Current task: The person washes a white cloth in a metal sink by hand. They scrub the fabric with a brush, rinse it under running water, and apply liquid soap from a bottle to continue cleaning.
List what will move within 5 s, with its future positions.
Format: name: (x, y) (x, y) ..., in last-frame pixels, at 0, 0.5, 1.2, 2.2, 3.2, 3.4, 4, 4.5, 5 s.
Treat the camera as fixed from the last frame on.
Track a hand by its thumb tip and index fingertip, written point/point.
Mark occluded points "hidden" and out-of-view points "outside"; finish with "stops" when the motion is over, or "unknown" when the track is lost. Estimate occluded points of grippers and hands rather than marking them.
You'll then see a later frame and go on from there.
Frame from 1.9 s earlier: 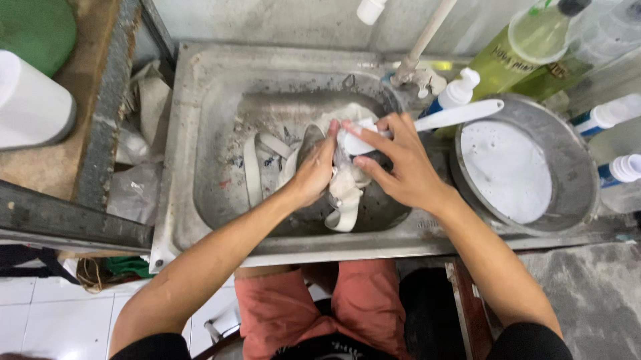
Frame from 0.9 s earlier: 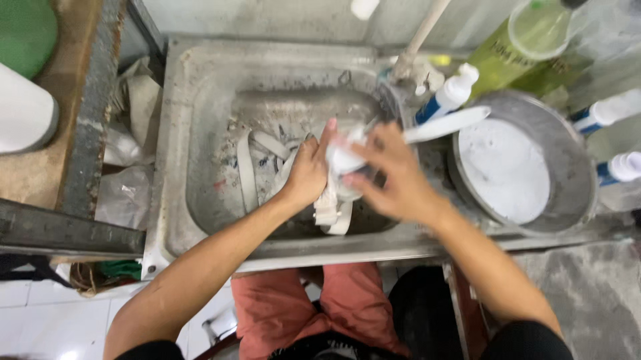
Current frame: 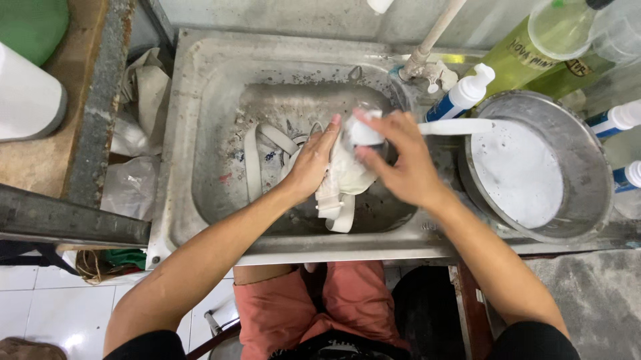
white cloth bag with strap: (343, 170) (336, 166) (349, 172) (343, 135) (339, 154) (338, 152) (324, 178) (316, 177) (320, 159)
white long-handled scrub brush: (421, 128) (418, 141) (437, 122) (410, 140) (593, 168) (606, 139) (411, 120) (409, 129) (388, 153)
left hand: (342, 120)/(355, 145) (334, 115)/(345, 131) (341, 126)/(364, 127) (323, 115)/(325, 106) (323, 129)/(356, 134) (327, 129)/(356, 130) (309, 151)/(332, 152) (283, 168)/(304, 168) (281, 176)/(303, 176)
right hand: (358, 155)/(354, 122) (353, 162)/(353, 128) (363, 160)/(359, 132) (349, 182)/(348, 145) (503, 167)/(497, 150) (501, 134)/(503, 102) (345, 152)/(341, 125) (337, 173)/(333, 141) (317, 202)/(318, 176)

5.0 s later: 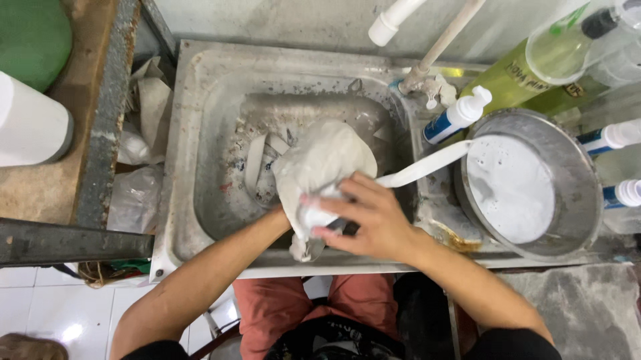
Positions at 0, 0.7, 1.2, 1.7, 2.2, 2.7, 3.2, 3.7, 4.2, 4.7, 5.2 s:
white long-handled scrub brush: (386, 181) (377, 184) (421, 147) (401, 166) (430, 141) (397, 166) (422, 146) (386, 175) (398, 155) (421, 147) (407, 159)
left hand: (280, 185)/(301, 184) (276, 190)/(296, 189) (274, 189)/(294, 188) (283, 183)/(302, 182) (287, 183)/(305, 183) (292, 180)/(309, 179) (288, 180)/(305, 179) (291, 181)/(307, 180) (289, 177)/(305, 176) (289, 173)/(304, 171) (287, 170)/(301, 169)
right hand: (316, 226)/(318, 201) (316, 225)/(318, 203) (347, 186)/(353, 162) (339, 197)/(345, 170) (354, 170)/(358, 145) (330, 201)/(333, 177) (342, 182)/(348, 158) (314, 208)/(317, 187) (327, 194)/(331, 168) (342, 177)/(346, 148) (334, 198)/(339, 172)

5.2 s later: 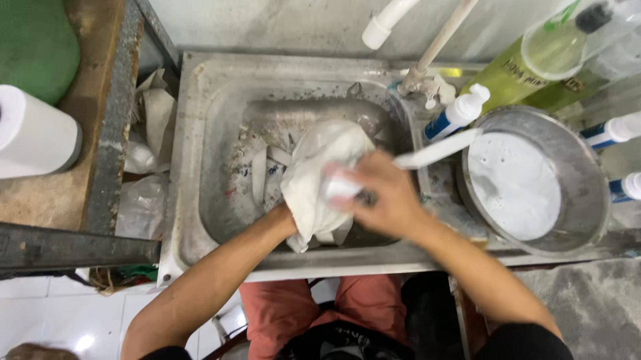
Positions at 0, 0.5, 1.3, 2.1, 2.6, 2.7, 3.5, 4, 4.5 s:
white cloth bag with strap: (314, 178) (318, 183) (312, 173) (316, 180) (318, 183) (314, 171) (329, 187) (315, 172) (330, 185)
white long-handled scrub brush: (403, 162) (419, 153) (396, 173) (405, 155) (419, 155) (395, 175) (436, 149) (399, 171) (432, 152)
right hand: (332, 203)/(336, 177) (342, 183)/(347, 159) (326, 206)/(331, 181) (333, 194)/(337, 171) (339, 187)/(344, 162) (324, 211)/(327, 185) (350, 182)/(357, 159) (331, 206)/(331, 181) (354, 176)/(360, 152)

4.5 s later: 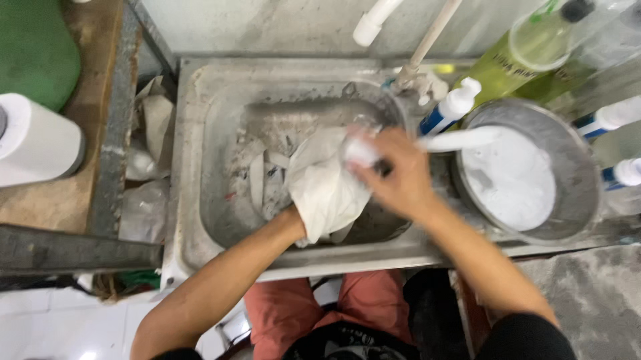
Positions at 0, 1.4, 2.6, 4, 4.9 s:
white cloth bag with strap: (327, 184) (330, 172) (314, 177) (326, 191) (319, 196)
white long-handled scrub brush: (423, 144) (439, 140) (388, 168) (416, 142) (384, 172)
left hand: (286, 178)/(295, 176) (287, 178)/(295, 177) (285, 185)/(291, 184) (287, 180)/(292, 180) (288, 192)/(293, 192)
right hand: (349, 171)/(354, 147) (360, 154)/(372, 124) (331, 217)/(331, 196) (349, 203)/(353, 148) (333, 235)/(329, 208)

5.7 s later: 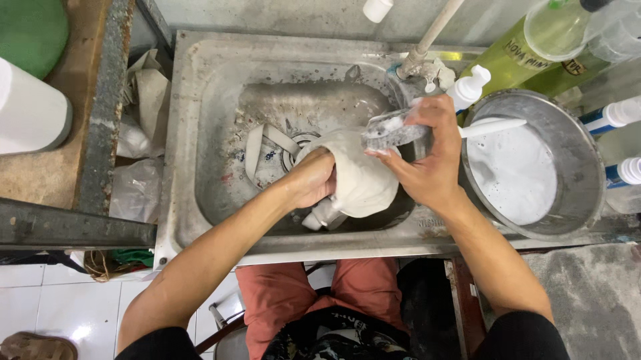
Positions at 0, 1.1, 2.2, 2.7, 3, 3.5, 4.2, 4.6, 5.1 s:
white cloth bag with strap: (357, 177) (366, 164) (355, 179) (357, 190) (358, 190) (354, 192) (344, 188) (354, 167) (346, 170)
white long-handled scrub brush: (456, 132) (471, 131) (561, 161) (601, 154) (610, 171) (456, 159) (408, 157) (392, 167) (401, 153)
left hand: (332, 150)/(338, 151) (354, 143)/(351, 135) (351, 152)/(343, 132) (361, 177)/(352, 177) (363, 178)/(365, 174) (359, 170)/(358, 180) (342, 166)/(355, 169) (343, 165)/(353, 165) (344, 166)/(360, 164)
right hand: (370, 151)/(411, 128) (388, 155)/(422, 127) (479, 171)/(489, 165) (503, 152)/(530, 133) (522, 135)/(557, 125) (385, 201)/(392, 164) (340, 206)/(345, 172) (337, 223)/(346, 200) (338, 209)/(344, 183)

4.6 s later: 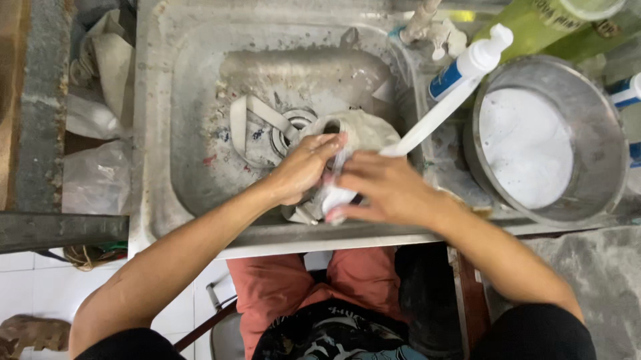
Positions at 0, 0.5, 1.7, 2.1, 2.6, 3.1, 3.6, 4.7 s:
white cloth bag with strap: (351, 150) (342, 154) (345, 153) (348, 181) (356, 181) (360, 144) stops
white long-handled scrub brush: (395, 151) (406, 136) (406, 140) (420, 129) (428, 127) (393, 154) (398, 154) (404, 157)
left hand: (338, 148)/(350, 148) (340, 149)/(358, 147) (333, 142)/(344, 138) (334, 146)/(345, 143) (337, 137)/(352, 140) (336, 141)/(356, 140) (344, 138)/(364, 155) (346, 141)/(360, 138)
right hand: (332, 215)/(342, 189) (332, 200)/(339, 170) (331, 201)/(339, 175) (335, 193)/(344, 168) (336, 189)/(349, 159) (327, 214)/(335, 185) (330, 210)/(341, 184) (328, 207)/(339, 183)

